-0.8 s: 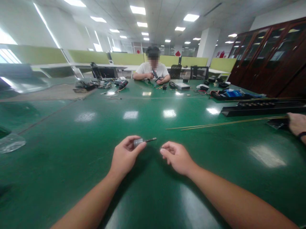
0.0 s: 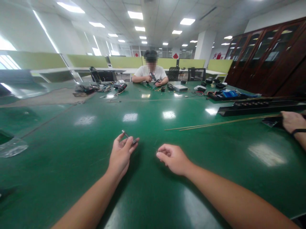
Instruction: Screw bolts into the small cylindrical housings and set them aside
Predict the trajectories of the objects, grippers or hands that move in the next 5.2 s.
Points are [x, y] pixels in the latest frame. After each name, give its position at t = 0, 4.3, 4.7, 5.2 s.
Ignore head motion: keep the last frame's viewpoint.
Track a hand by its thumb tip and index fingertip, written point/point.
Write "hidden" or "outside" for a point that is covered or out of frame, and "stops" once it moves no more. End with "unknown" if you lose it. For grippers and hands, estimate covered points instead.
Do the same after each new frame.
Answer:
small cylindrical metal housing with bolt shaft: [130, 139] [63, 156] [145, 143] [148, 152]
left hand: [132, 139]/[126, 134] [77, 158]/[74, 151] [149, 145]/[149, 142] [153, 157]/[151, 146]
right hand: [157, 155]/[157, 155] [140, 170]/[150, 168] [153, 151]/[158, 153] [153, 157]/[155, 156]

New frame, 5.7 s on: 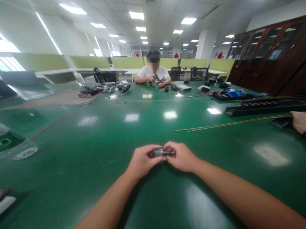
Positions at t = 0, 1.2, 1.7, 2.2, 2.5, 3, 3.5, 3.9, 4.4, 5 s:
small cylindrical metal housing with bolt shaft: [161, 153] [167, 156] [167, 156] stops
left hand: [164, 158]/[162, 149] [166, 160]/[167, 154] [167, 161]/[167, 154] [168, 160]/[168, 153] [168, 161]/[168, 153] [167, 160]/[167, 152] stops
right hand: [167, 158]/[163, 152] [173, 161]/[169, 155] [172, 160]/[169, 157] stops

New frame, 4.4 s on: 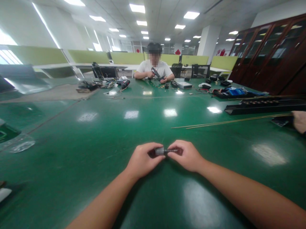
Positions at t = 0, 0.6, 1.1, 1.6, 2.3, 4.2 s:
small cylindrical metal housing with bolt shaft: [162, 151] [162, 151] [161, 151] [159, 149] [154, 144] outside
left hand: [163, 156]/[164, 149] [163, 156]/[163, 148] [162, 155]/[163, 148] [161, 155]/[161, 147] [156, 148]/[155, 142] [142, 172]/[148, 160]

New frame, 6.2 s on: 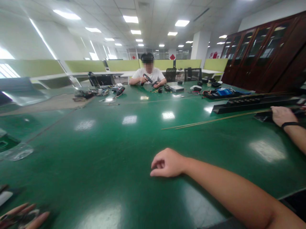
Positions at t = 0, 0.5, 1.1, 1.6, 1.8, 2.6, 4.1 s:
small cylindrical metal housing with bolt shaft: [77, 181] [103, 161] [146, 152] [147, 149] [147, 149] [150, 153] [151, 151]
right hand: [151, 177]/[152, 171] [151, 169]/[153, 165] [158, 158]/[155, 152] [157, 160]/[153, 151] [157, 160]/[153, 152] [158, 156]/[155, 146] [158, 154]/[156, 152]

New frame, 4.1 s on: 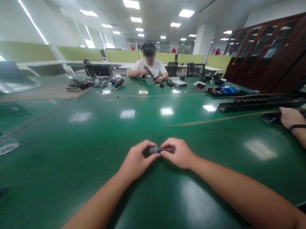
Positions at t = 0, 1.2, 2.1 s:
left hand: [158, 155]/[156, 149] [156, 151]/[154, 145] [154, 150]/[152, 143]

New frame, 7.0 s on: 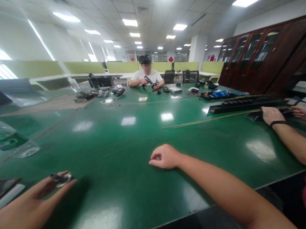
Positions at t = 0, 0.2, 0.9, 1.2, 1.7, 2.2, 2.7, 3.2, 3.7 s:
small cylindrical metal housing with bolt shaft: hidden [81, 157] [137, 148] [138, 149] [135, 147] [137, 147] [137, 148] [136, 147] [134, 146]
right hand: [149, 164]/[151, 162] [147, 160]/[150, 158] [141, 151]/[143, 150] [143, 150]/[142, 150] [144, 149]/[142, 143] [142, 149]/[140, 147] [142, 150]/[140, 148] [143, 150]/[142, 148] [141, 150]/[143, 148]

